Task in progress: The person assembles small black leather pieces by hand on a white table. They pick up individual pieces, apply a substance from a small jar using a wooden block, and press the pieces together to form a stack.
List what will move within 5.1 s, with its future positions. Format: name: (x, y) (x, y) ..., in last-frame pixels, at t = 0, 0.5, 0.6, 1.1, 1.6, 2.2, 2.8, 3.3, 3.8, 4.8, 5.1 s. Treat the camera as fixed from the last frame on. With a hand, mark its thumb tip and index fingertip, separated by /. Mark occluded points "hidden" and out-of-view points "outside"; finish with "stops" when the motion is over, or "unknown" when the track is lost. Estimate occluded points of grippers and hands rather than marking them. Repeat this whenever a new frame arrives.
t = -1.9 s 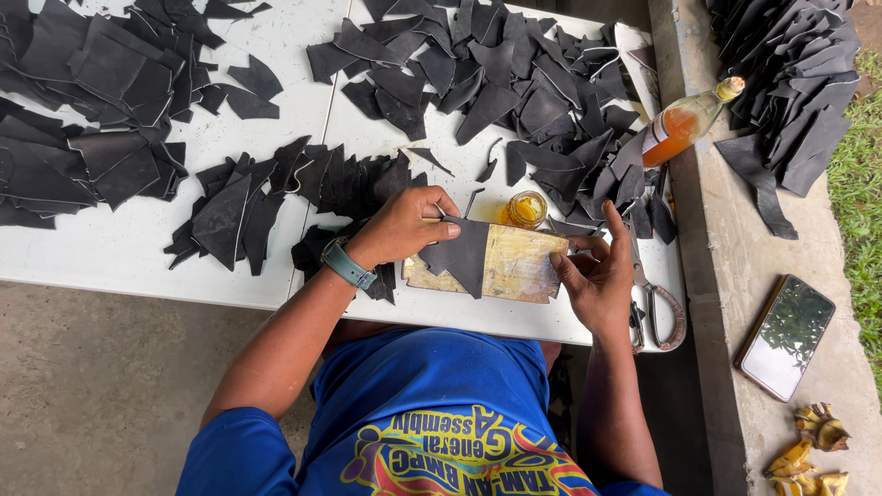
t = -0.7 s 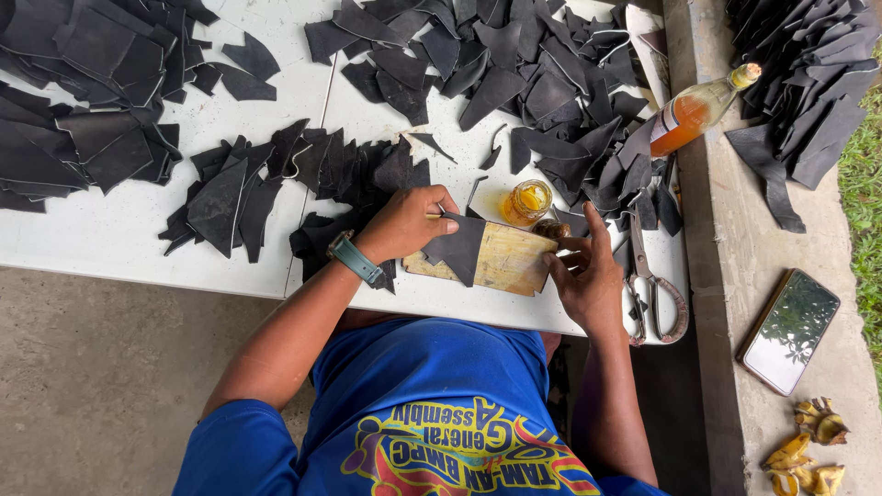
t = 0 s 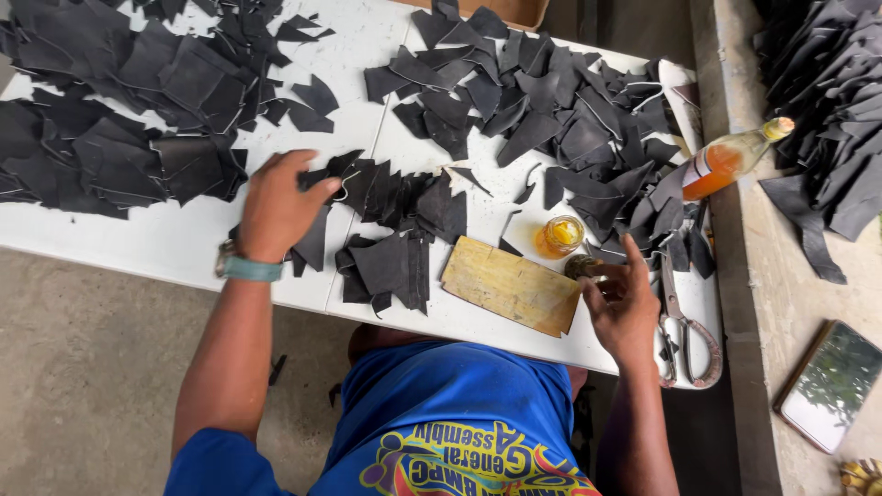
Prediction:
black leather piece: (526, 135) (531, 124) (531, 126) (339, 160) (272, 194) stops
black leather piece: hidden hidden hidden (586, 137) (602, 113) (501, 214) (501, 238) (500, 235) (500, 237) (505, 240) (506, 219)
left hand: (333, 184)/(313, 156) (518, 149)/(503, 135) (516, 147)/(505, 135) (298, 157)/(305, 148) (360, 199)/(356, 181) (496, 228)/(487, 173) (493, 238)/(505, 212) (491, 236)/(503, 211) (489, 244)/(502, 215) (500, 248)/(509, 218) (504, 243)/(512, 195)
right hand: (582, 282)/(629, 235) (592, 278)/(644, 235) (600, 272)/(651, 227) (580, 162)/(621, 91) (625, 129)/(678, 79) (549, 249)/(598, 196) (530, 285)/(533, 221) (523, 288)/(519, 236) (526, 291)/(533, 242) (523, 279)/(534, 218) (542, 287)/(530, 224)

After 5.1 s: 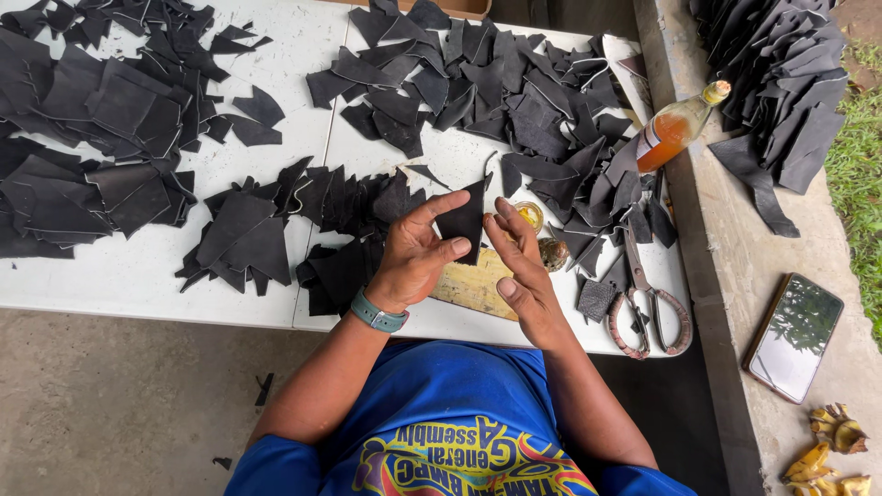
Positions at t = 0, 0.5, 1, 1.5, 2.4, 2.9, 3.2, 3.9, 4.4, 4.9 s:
small glass glue jar: (525, 219) (525, 219) (525, 219) (525, 219) (525, 219) (525, 219) (525, 219) (538, 241) (526, 294) (519, 266)
dark glue-crusted jar stopper: (551, 254) (551, 254) (551, 254) (551, 254) (551, 254) (551, 254) (551, 254) (582, 235) (562, 280) (544, 244)
black leather piece: (463, 220) (452, 204) (455, 213) (461, 235) (311, 176) (328, 167) (337, 194) stops
left hand: (465, 245)/(467, 196) (462, 233)/(455, 179) (456, 238)/(459, 188) (456, 249)/(463, 207) (306, 177)/(272, 134) (329, 185)/(327, 179) (332, 197)/(342, 172) (544, 269)/(538, 219) (524, 294)/(548, 288) (540, 287)/(520, 247)
right hand: (504, 284)/(488, 222) (480, 286)/(481, 238) (494, 318)/(475, 276) (484, 306)/(487, 246) (497, 328)/(489, 289) (511, 300)/(519, 263) (559, 269)/(587, 231) (580, 249)/(595, 219) (575, 293)/(561, 258) (544, 272)/(553, 209)

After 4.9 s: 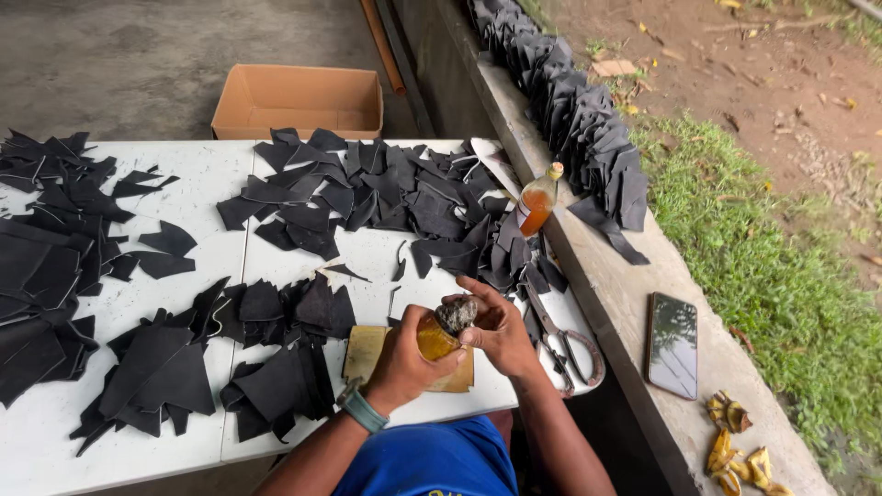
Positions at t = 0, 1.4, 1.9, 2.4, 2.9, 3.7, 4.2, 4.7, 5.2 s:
small glass glue jar: (438, 336) (367, 276) (440, 295) (440, 267) (417, 281) stops
dark glue-crusted jar stopper: (458, 313) (378, 240) (447, 283) (452, 251) (435, 262) stops
left hand: (462, 353)/(439, 320) (396, 262)/(371, 234) (463, 303)/(436, 269) (464, 278)/(429, 224) (417, 273)/(418, 231) (401, 297)/(390, 223) (438, 310)/(408, 227) (440, 256)/(409, 206) (420, 257)/(389, 206)
right hand: (462, 338)/(461, 282) (433, 322)/(424, 299) (525, 321)/(533, 295) (509, 319)/(512, 296) (420, 323)/(418, 302) (451, 318)/(405, 269) (445, 310)/(423, 234) (416, 294)/(422, 240) (410, 284)/(403, 236)

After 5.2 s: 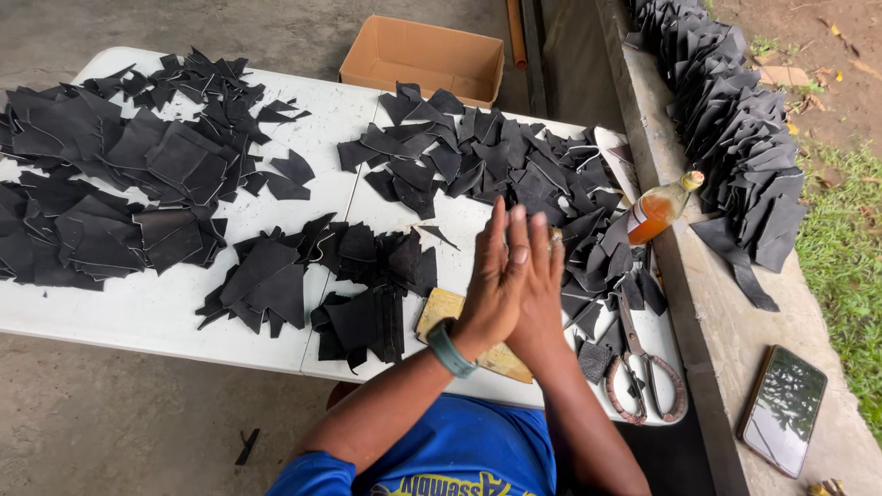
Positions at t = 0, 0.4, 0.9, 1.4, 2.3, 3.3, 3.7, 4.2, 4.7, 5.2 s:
wooden block: (466, 335) (466, 335) (466, 335) (466, 335) (466, 335) (466, 335) (466, 335) (468, 325) (501, 298) (513, 296)
left hand: (521, 245)/(494, 192) (432, 238)/(475, 157) (490, 227)/(484, 175) (513, 229)/(523, 203) (474, 219)/(480, 182) (503, 251)/(509, 207) (434, 201)/(473, 175) (518, 347)/(512, 316) (455, 332)/(457, 306) (296, 306)/(274, 275)
right hand: (493, 273)/(499, 224) (528, 313)/(499, 250) (503, 302)/(498, 232) (496, 316)/(486, 300) (492, 269)/(488, 261) (512, 278)/(507, 224) (549, 308)/(486, 295) (531, 342)/(544, 312) (523, 338)/(526, 304) (520, 328)/(525, 299)

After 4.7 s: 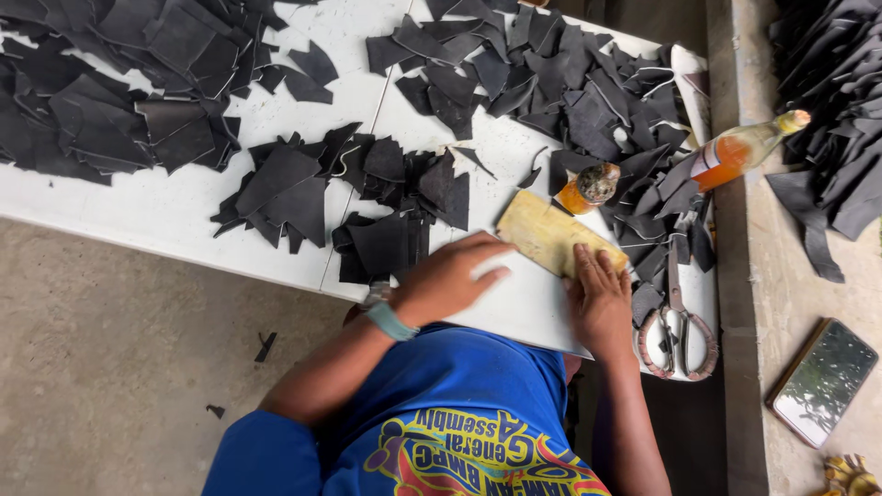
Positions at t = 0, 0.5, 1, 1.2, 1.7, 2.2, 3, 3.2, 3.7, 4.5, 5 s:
wooden block: (560, 240) (573, 239) (576, 236) (579, 235) (548, 256) (539, 262) (546, 270) stops
fanned pile of black leather pieces: (277, 192) (291, 182) (285, 176) (272, 168) (275, 178) stops
small stack of black leather pieces: (380, 247) (380, 247) (380, 247) (380, 247) (380, 247) (380, 247) (380, 247) (380, 247) (380, 247) (401, 252) (401, 248)
left hand: (502, 270)/(508, 242) (331, 214)/(310, 178) (327, 219)/(295, 177) (313, 210)/(282, 169) (355, 253)/(358, 214) (365, 268)/(383, 238) (370, 216)/(377, 179) (381, 217)/(383, 189) (406, 233)/(409, 210) (430, 318)/(414, 235) (432, 293)/(420, 231)
right hand: (569, 281)/(580, 246) (568, 270)/(580, 240) (569, 268)/(574, 243) (571, 267)/(575, 244) (546, 295)/(548, 265) (521, 299)/(536, 262) (510, 231)/(513, 220) (486, 230)/(499, 201) (439, 265)/(448, 239) (447, 270)/(454, 225) (458, 255)/(455, 227)

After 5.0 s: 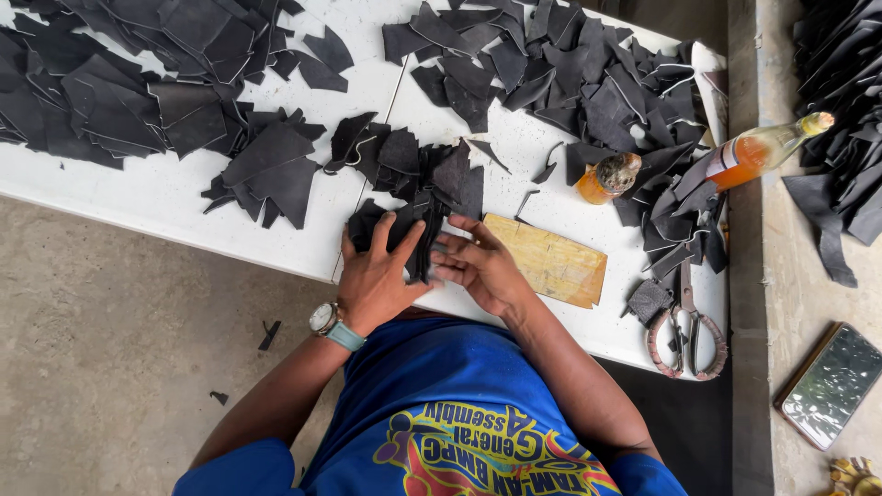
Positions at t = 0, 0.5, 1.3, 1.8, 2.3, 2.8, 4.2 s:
small stack of black leather pieces: (400, 242) (392, 263) (437, 262) (449, 253) (444, 249) (432, 252) (432, 252)
black leather piece: hidden hidden hidden (458, 255) (556, 228) (537, 229) (525, 237)
left hand: (429, 286)/(417, 225) (371, 280)/(408, 253) (444, 265)/(425, 235) (438, 264)/(435, 260) (435, 262)/(434, 261) (524, 224)/(521, 230) (513, 225)/(506, 236)
right hand: (455, 249)/(452, 220) (438, 223)/(443, 183) (514, 278)/(531, 243) (483, 278)/(453, 256) (562, 225)/(561, 220) (524, 239)/(532, 221) (510, 257)/(540, 202)

